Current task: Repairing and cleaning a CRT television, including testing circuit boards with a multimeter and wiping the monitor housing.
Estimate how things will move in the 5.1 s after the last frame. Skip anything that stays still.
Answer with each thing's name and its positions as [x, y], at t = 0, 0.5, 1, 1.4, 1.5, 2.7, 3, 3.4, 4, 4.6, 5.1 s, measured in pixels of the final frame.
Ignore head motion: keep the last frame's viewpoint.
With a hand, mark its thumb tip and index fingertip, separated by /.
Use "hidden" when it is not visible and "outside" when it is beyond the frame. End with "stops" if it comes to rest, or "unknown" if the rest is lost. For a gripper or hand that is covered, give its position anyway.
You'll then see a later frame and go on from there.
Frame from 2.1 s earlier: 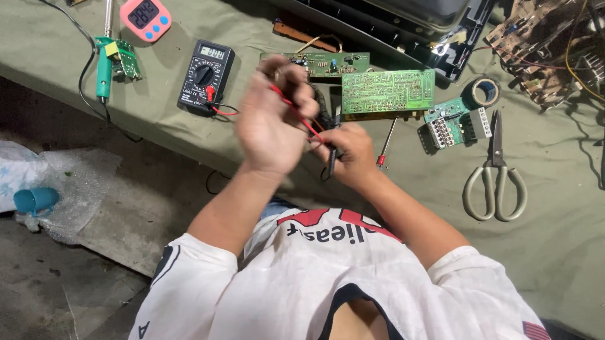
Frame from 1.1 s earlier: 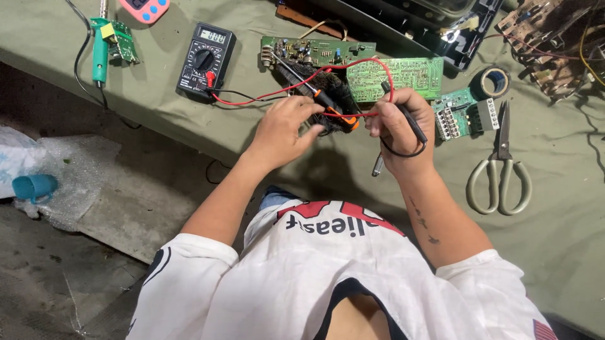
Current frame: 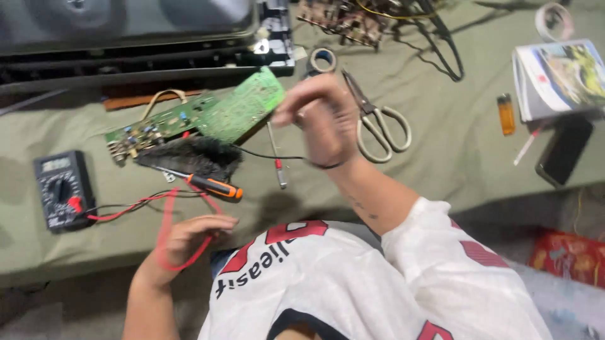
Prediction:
red multimeter probe: [189, 135] [189, 135] [189, 135] hidden hidden [220, 127] [207, 114] [199, 121] [215, 131] stops
black multimeter probe: [317, 118] [206, 203] [216, 201] [248, 167] [268, 156] [265, 142] [269, 124] [287, 117] [273, 123] stops
left hand: [175, 240]/[223, 215] [62, 291]/[194, 280] [129, 260]/[239, 235] [165, 232]/[224, 208] [165, 216]/[197, 180] [231, 122]/[228, 116] [217, 109]/[218, 110] [207, 119]/[205, 124] [230, 122]/[226, 123] stops
right hand: [311, 105]/[295, 102] [195, 217]/[179, 200] [201, 228]/[181, 208] [220, 171]/[216, 163] [232, 146]/[231, 141] [237, 161]/[237, 140] [242, 161]/[240, 113] [275, 106]/[258, 108] [259, 116]/[260, 117] [261, 115]/[262, 121] [261, 109]/[260, 120]

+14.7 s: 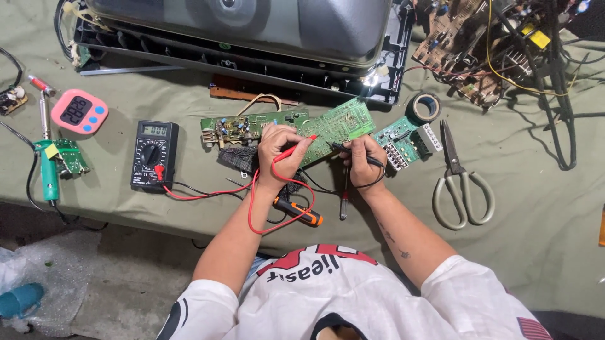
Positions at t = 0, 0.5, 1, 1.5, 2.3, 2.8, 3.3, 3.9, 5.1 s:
red multimeter probe: [295, 148] [294, 148] [293, 148] [293, 148] [293, 149] [294, 149] [291, 147] [258, 160] [249, 159]
black multimeter probe: [359, 155] [357, 155] [356, 156] [357, 155] [357, 156] [360, 156] [359, 154] [353, 177] [358, 186]
wide green circuit board: [336, 130] [334, 130] [333, 131] [333, 131] [333, 132] [334, 131] [334, 131] [319, 138] [319, 138]
left hand: [310, 140]/[303, 142] [309, 140]/[302, 142] [309, 140]/[302, 143] [309, 140]/[302, 142] [309, 140]/[302, 143] [310, 140]/[303, 143] [306, 137]/[301, 140] [270, 139]/[271, 141] [254, 152]/[256, 147]
right hand: [356, 137]/[345, 147] [355, 137]/[344, 148] [354, 138]/[343, 148] [354, 138]/[343, 148] [354, 138]/[343, 148] [358, 138]/[345, 147] [359, 136]/[346, 145] [344, 162]/[341, 172] [356, 185]/[356, 174]

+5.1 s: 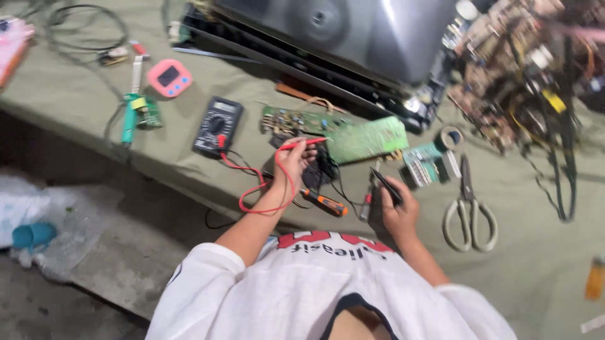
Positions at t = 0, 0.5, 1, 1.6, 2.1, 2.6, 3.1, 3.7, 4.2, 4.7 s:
red multimeter probe: [304, 144] [295, 136] [276, 142] [302, 141] [307, 156] stops
black cleaning cloth: [316, 168] [316, 168] [316, 168] [316, 168] [314, 152] [379, 137] [407, 114] outside [396, 4] outside
left hand: [303, 142]/[305, 138] [292, 134]/[314, 134] [322, 138]/[321, 123] [314, 150]/[311, 138] [308, 142]/[309, 138] [350, 146]/[355, 142] [354, 69]/[355, 57] outside outside outside
right hand: [385, 187]/[388, 178] [391, 189]/[394, 179] [390, 189]/[394, 181] [394, 198]/[400, 181] [413, 190]/[403, 173] [348, 181]/[363, 134] [399, 122]/[394, 110] [415, 15]/outside [356, 51]/[379, 5] outside

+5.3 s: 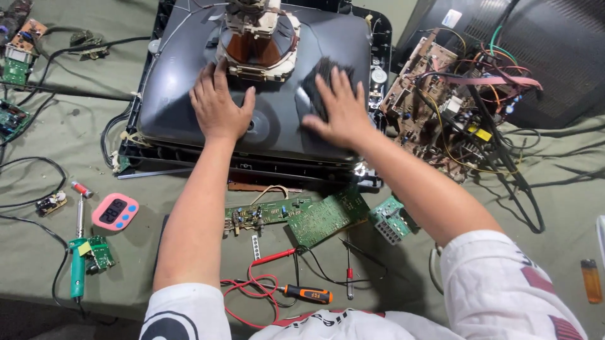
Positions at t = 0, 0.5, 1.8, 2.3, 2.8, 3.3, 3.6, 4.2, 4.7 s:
black cleaning cloth: [327, 87] [337, 19] [337, 34] [329, 91] [305, 109] [191, 79] [189, 34] [200, 81] [202, 47]
left hand: [251, 88]/[222, 59] [248, 91]/[220, 65] [246, 91]/[220, 65] [258, 93]/[225, 77] [317, 147]/[310, 115] [214, 99]/[191, 79] [206, 47]/[193, 34] [227, 98]/[214, 88] [216, 71]/[228, 51]
right hand: [300, 118]/[317, 75] [311, 29]/[337, 12] [308, 47]/[328, 22] [305, 116]/[319, 80] [341, 76]/[352, 54] [313, 83]/[336, 59] stops

